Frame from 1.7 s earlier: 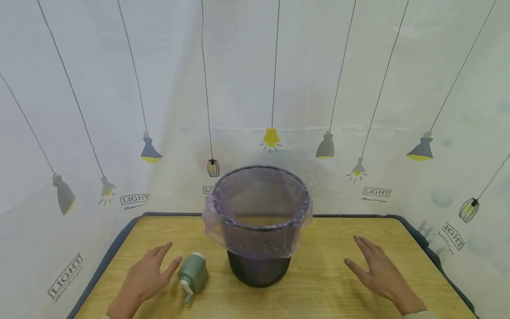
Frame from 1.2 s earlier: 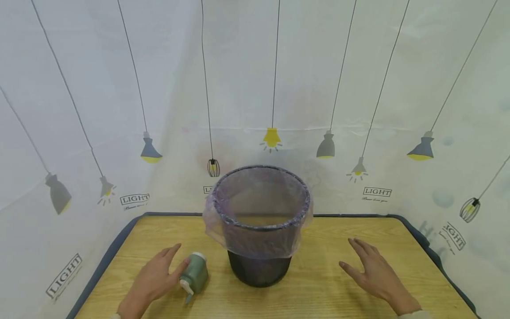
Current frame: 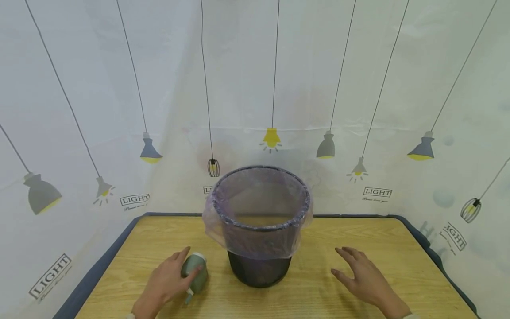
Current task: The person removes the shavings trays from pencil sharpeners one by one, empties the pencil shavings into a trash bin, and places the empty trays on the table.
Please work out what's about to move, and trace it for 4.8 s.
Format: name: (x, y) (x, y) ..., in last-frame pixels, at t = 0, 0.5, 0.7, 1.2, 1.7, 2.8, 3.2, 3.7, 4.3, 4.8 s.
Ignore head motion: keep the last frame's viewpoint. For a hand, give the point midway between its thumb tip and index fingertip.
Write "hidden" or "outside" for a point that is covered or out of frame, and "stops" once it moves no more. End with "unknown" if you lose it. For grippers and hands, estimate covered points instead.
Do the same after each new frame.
green pencil sharpener: (194, 274) (194, 274) (195, 273) (195, 273) (195, 272) (201, 278) (205, 281) (209, 283) (214, 287) (218, 290)
left hand: (199, 252) (203, 254) (204, 254) (204, 255) (205, 256) (213, 264) (217, 267) (222, 270) (227, 273) (230, 275)
right hand: (330, 254) (328, 255) (327, 256) (325, 258) (323, 260) (315, 262) (313, 263) (310, 264) (308, 265) (305, 268)

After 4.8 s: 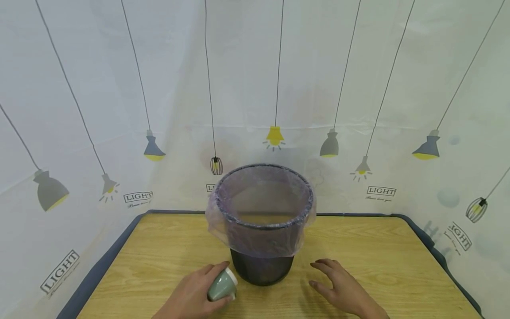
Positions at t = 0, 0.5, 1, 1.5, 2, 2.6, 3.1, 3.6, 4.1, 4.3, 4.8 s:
green pencil sharpener: (222, 287) (228, 291) (232, 293) (237, 296) (242, 298) (249, 300) (253, 301) (256, 302) (258, 303) stops
left hand: (233, 273) (239, 277) (244, 279) (249, 282) (255, 285) (262, 287) (265, 287) (267, 289) (269, 289) stops

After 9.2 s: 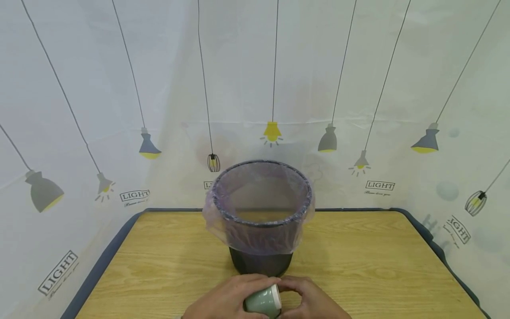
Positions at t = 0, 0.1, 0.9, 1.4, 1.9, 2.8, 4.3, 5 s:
green pencil sharpener: (261, 303) (262, 303) (261, 304) (261, 303) (261, 305) (258, 304) (253, 302) (250, 301)
left hand: (275, 290) (275, 290) (275, 290) (274, 291) (275, 292) (272, 291) (266, 291) (263, 289)
right hand: (271, 291) (271, 290) (271, 292) (271, 292) (272, 292) (275, 291) (278, 288) (281, 287)

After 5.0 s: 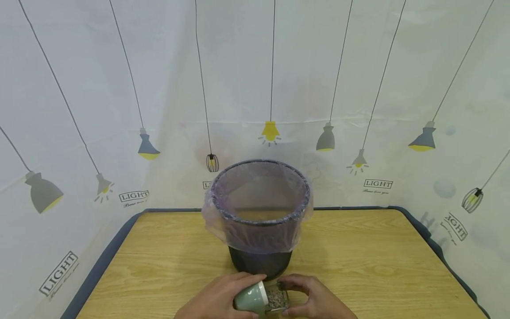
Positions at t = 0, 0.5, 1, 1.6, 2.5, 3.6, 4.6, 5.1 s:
green pencil sharpener: (249, 300) (247, 297) (238, 297) (223, 295) (205, 295) (191, 293) (188, 287) (189, 287)
clear shavings tray: (276, 297) (276, 296) (279, 295) (284, 294) (292, 291) (304, 288) (311, 285) (312, 285)
left hand: (262, 288) (260, 286) (252, 285) (237, 284) (219, 283) (205, 280) (201, 277) (202, 276)
right hand: (280, 286) (281, 284) (284, 283) (288, 282) (296, 280) (309, 278) (315, 275) (316, 275)

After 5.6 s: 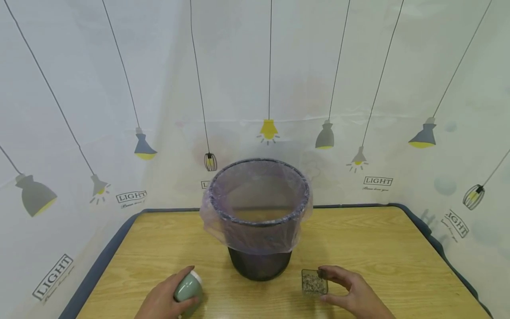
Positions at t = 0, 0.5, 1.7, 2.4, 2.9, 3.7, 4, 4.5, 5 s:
clear shavings tray: (314, 283) (316, 281) (320, 272) (325, 262) (331, 253) (341, 235) (340, 233) (339, 227) (335, 217)
left hand: (201, 278) (201, 278) (210, 239) (227, 222) (238, 222) stops
right hand: (317, 272) (319, 270) (322, 264) (326, 254) (332, 246) (342, 230) (342, 229) (341, 224) (337, 215)

